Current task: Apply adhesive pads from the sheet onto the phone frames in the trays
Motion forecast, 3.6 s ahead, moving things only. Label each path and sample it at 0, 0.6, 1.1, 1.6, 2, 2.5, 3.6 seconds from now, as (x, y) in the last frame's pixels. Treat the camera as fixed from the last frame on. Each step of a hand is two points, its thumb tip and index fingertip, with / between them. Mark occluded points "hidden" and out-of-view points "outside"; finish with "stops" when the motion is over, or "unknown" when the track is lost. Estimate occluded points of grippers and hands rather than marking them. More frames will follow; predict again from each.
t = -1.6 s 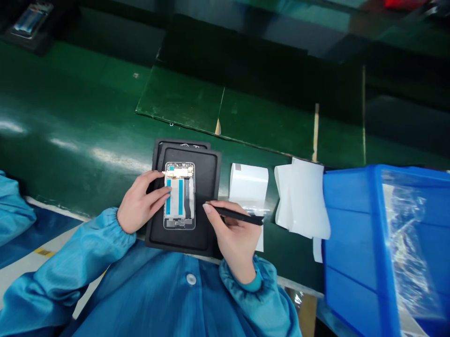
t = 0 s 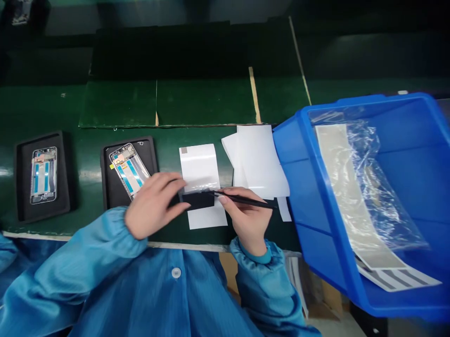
black tweezers: (243, 199) (247, 203) (246, 203) (249, 203) (244, 201) (151, 177) (143, 159)
phone frame with blue strips: (131, 171) (131, 171) (131, 171) (131, 171) (131, 171) (131, 179) (129, 182)
clear sheet of black adhesive pads: (198, 197) (205, 197) (204, 199) (205, 199) (202, 196) (217, 191) (217, 191)
left hand: (184, 199)/(184, 182) (206, 195)/(206, 191) (206, 194)/(206, 193) (204, 192)/(203, 193) (172, 195)/(171, 183) (133, 206)/(138, 199) (124, 184)/(125, 175)
right hand: (220, 195)/(223, 192) (220, 197)/(224, 193) (219, 198)/(224, 194) (220, 196)/(227, 193) (212, 193)/(219, 191) (131, 179)/(137, 178) (126, 162)/(133, 164)

